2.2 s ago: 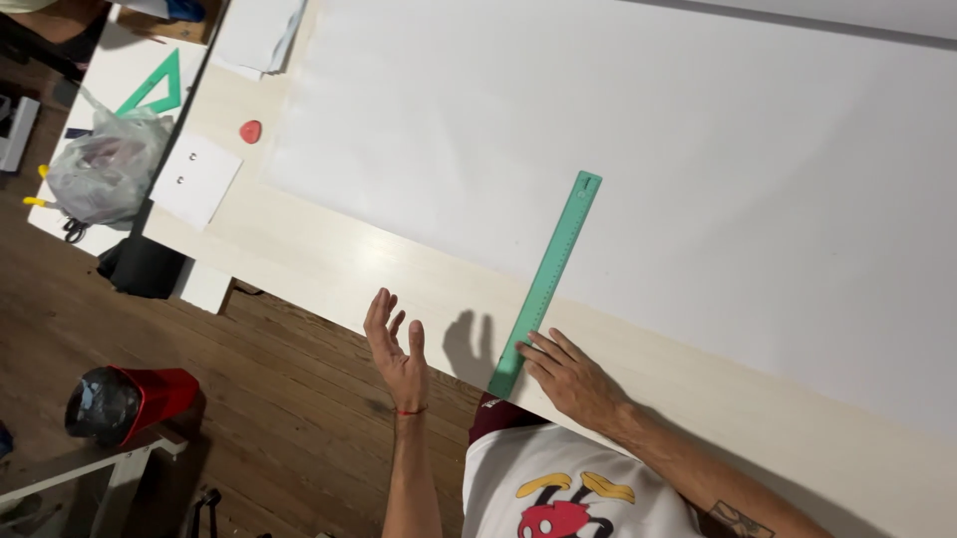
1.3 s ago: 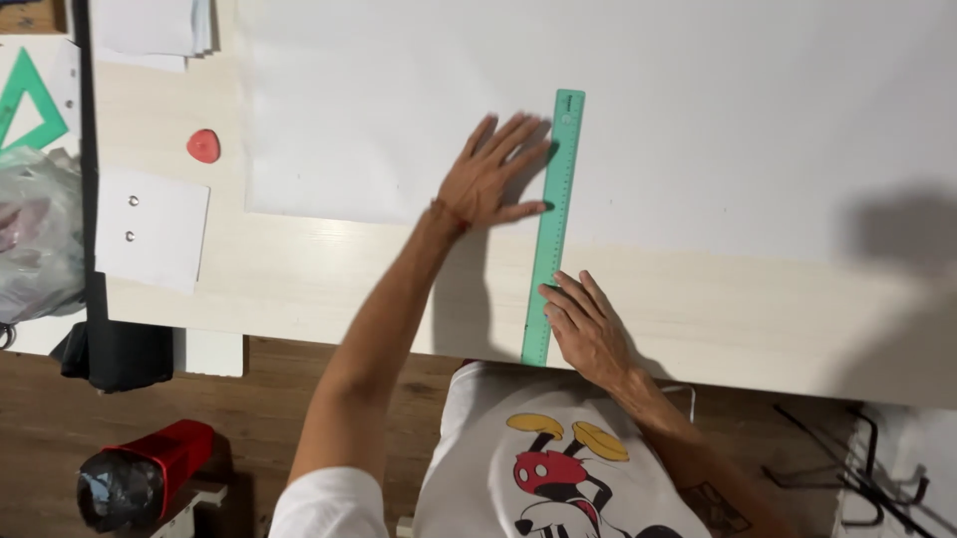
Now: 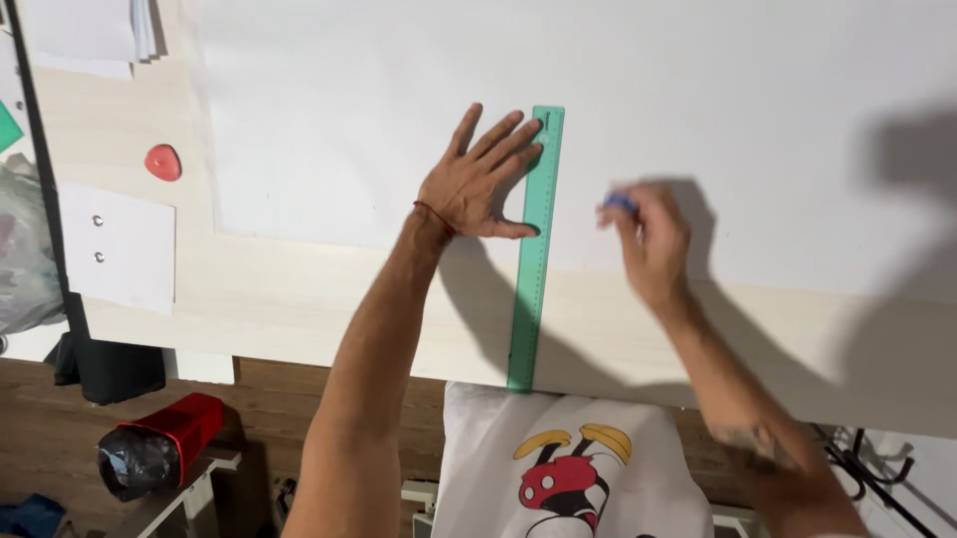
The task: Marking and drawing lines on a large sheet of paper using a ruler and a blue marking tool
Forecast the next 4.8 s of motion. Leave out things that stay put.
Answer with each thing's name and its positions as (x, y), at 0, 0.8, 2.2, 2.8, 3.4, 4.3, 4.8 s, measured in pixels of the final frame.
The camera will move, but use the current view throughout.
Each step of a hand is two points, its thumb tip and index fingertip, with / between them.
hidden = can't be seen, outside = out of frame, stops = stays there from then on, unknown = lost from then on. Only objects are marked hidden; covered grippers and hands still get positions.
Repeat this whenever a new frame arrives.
green straight ruler: (534, 248) (526, 232) (525, 248) (531, 260) (502, 267) (383, 249) (335, 221)
blue tailor's chalk: (618, 203) (565, 108) (568, 106) hidden hidden hidden hidden
left hand: (540, 241)/(543, 142) (537, 231)/(538, 140) (534, 238)/(538, 144) (524, 209)/(515, 149) (510, 347)/(511, 318) (363, 259)/(347, 223) (343, 228)/(350, 145)
right hand: (611, 208)/(609, 202) (565, 107)/(562, 99) (570, 107)/(568, 97) (539, 376)/(536, 367) (532, 372)/(514, 364) (412, 340)/(412, 332) (333, 316)/(328, 306)

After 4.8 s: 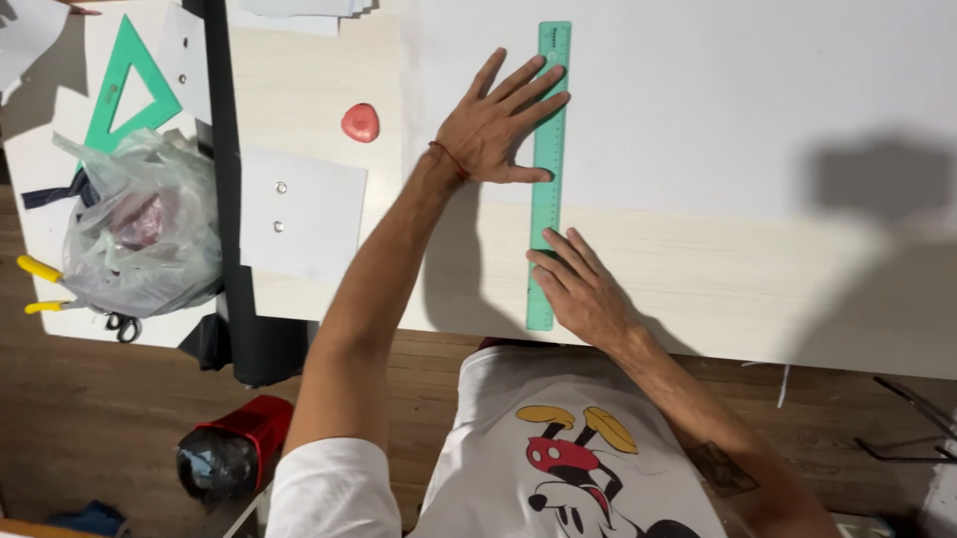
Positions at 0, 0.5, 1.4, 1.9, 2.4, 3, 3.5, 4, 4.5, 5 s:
green straight ruler: (547, 176) (540, 183) (536, 184) (531, 178) (527, 186) (530, 186) (531, 192) (523, 213) (544, 337) (903, 380)
blue tailor's chalk: hidden hidden (613, 65) (571, 42) (565, 51) (564, 41) (622, 11) (627, 320) (746, 338) outside
left hand: (553, 184)/(571, 94) (550, 182)/(552, 84) (541, 177)/(545, 84) (541, 182)/(546, 89) (539, 180)/(544, 85) (538, 182)/(540, 82) (542, 180)/(534, 91) (514, 151)/(517, 58) (422, 286)/(370, 252) (786, 305)/(741, 267)
right hand: (537, 279)/(531, 268) (528, 285)/(519, 268) (606, 71)/(607, 63) (567, 53)/(567, 42) (566, 49)/(560, 42) (566, 41)/(560, 35) (611, 23)/(612, 11) (620, 323)/(616, 313) (729, 342)/(736, 347) outside

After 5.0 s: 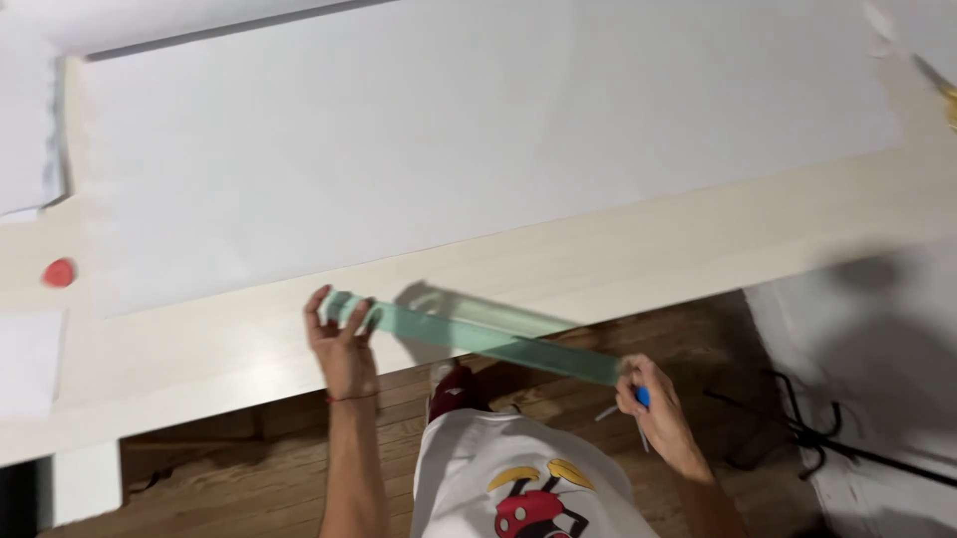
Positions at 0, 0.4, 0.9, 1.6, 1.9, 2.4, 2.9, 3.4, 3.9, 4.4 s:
green straight ruler: (476, 339) (653, 261) (799, 212) (791, 95) (796, 92) (801, 87) (793, 91) (796, 85) stops
blue tailor's chalk: (641, 396) (773, 346) hidden hidden hidden hidden hidden hidden hidden (923, 103)
left hand: (364, 307)/(327, 291) (554, 222)/(532, 202) (695, 207)/(676, 177) (747, 128)/(733, 99) (810, 130)/(783, 96) (817, 129)/(779, 94) (814, 129)/(782, 94) (819, 130)/(784, 90) stops
right hand: (650, 364)/(617, 375) (784, 314)/(772, 314) (916, 245)/(929, 245) (874, 101)/(884, 78) (882, 100)/(876, 85) (889, 85)/(882, 79) (883, 95)/(876, 84) (888, 88)/(882, 77) (891, 84)/(883, 74) (888, 95)/(888, 80)

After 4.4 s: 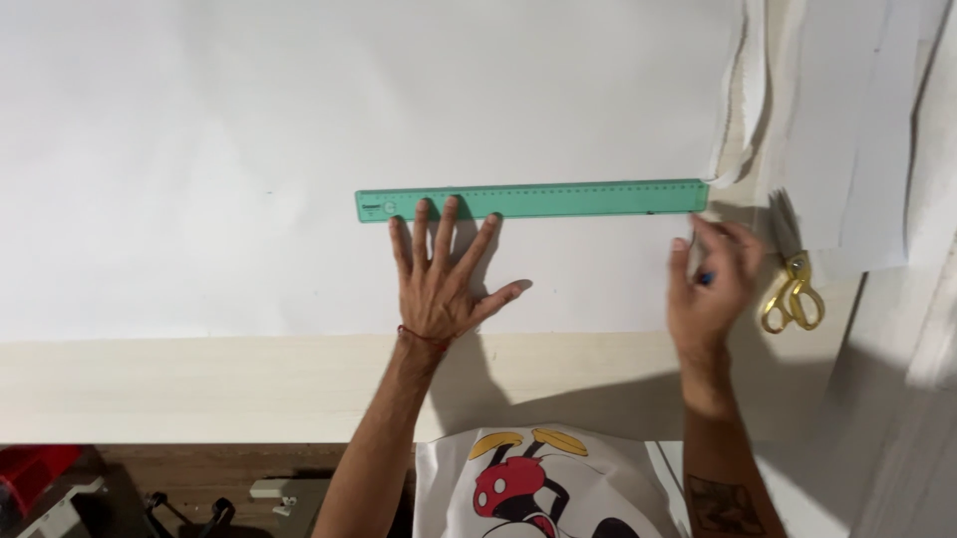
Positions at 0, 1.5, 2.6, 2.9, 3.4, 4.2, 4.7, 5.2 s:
blue tailor's chalk: (704, 278) (687, 227) (470, 180) (458, 184) (450, 176) (515, 172) (559, 169) (466, 165)
right hand: (677, 240)/(690, 215) (688, 226)/(681, 217) (470, 187)/(465, 175) (455, 181)/(453, 173) (453, 184)/(454, 186) (689, 179)/(681, 174) (564, 168)/(554, 160) (473, 183)/(466, 171)

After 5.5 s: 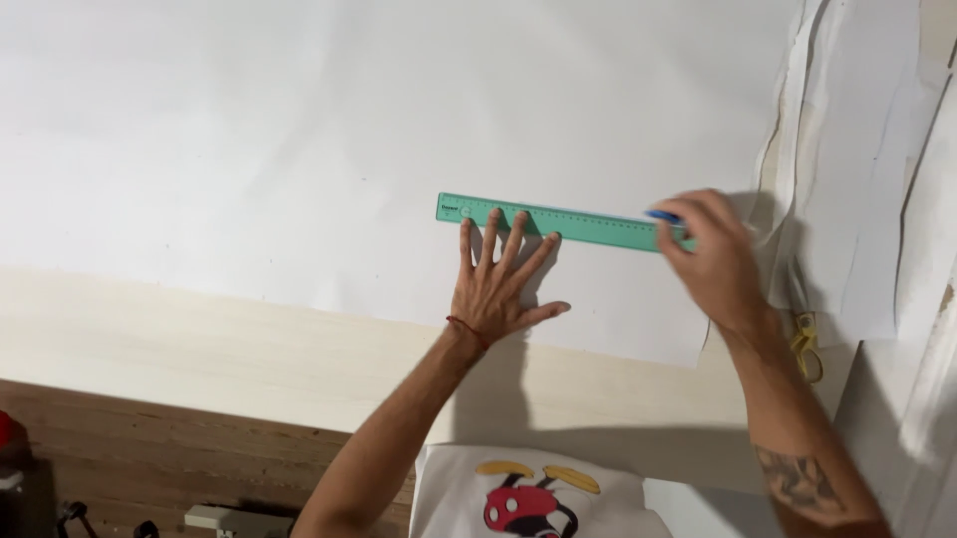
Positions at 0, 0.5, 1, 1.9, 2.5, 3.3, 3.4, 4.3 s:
green straight ruler: (585, 227) (461, 235) (414, 220) (396, 208) (400, 204) (399, 202) (398, 197) (389, 197)
blue tailor's chalk: (662, 215) (580, 300) (519, 272) (506, 263) (506, 262) (410, 186) (381, 176) (478, 192)
left hand: (569, 312)/(559, 237) (446, 303)/(430, 244) (387, 279)/(373, 224) (386, 280)/(365, 214) (395, 280)/(375, 210) (397, 277)/(379, 208) stops
right hand: (652, 228)/(650, 215) (578, 302)/(577, 298) (519, 269)/(518, 264) (503, 264)/(504, 255) (508, 261)/(507, 255) (410, 187)/(405, 173) (380, 180)/(378, 169) (476, 201)/(474, 189)

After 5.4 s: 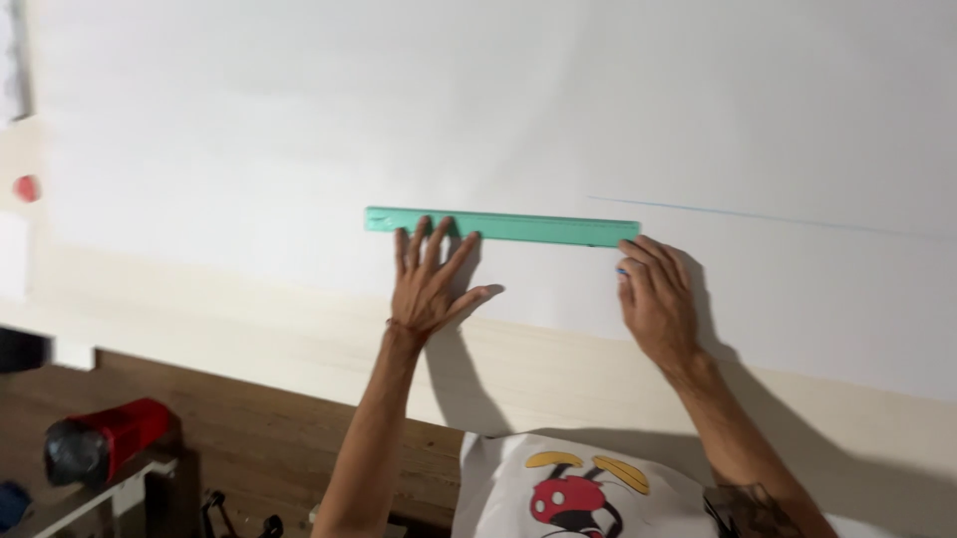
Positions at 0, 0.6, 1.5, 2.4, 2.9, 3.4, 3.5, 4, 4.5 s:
green straight ruler: (502, 227) (494, 228) (489, 219) (491, 224) (487, 224) (484, 223) (485, 221) (502, 223) (477, 224)
blue tailor's chalk: (622, 272) (611, 285) (611, 278) (464, 210) hidden hidden hidden (619, 243) (433, 198)
right hand: (622, 272)/(622, 267) (612, 284)/(609, 284) (606, 280)/(609, 277) (464, 214)/(461, 203) (435, 204)/(433, 198) (545, 228)/(548, 225) (589, 231)/(588, 229) (611, 248)/(605, 238) (436, 206)/(431, 201)

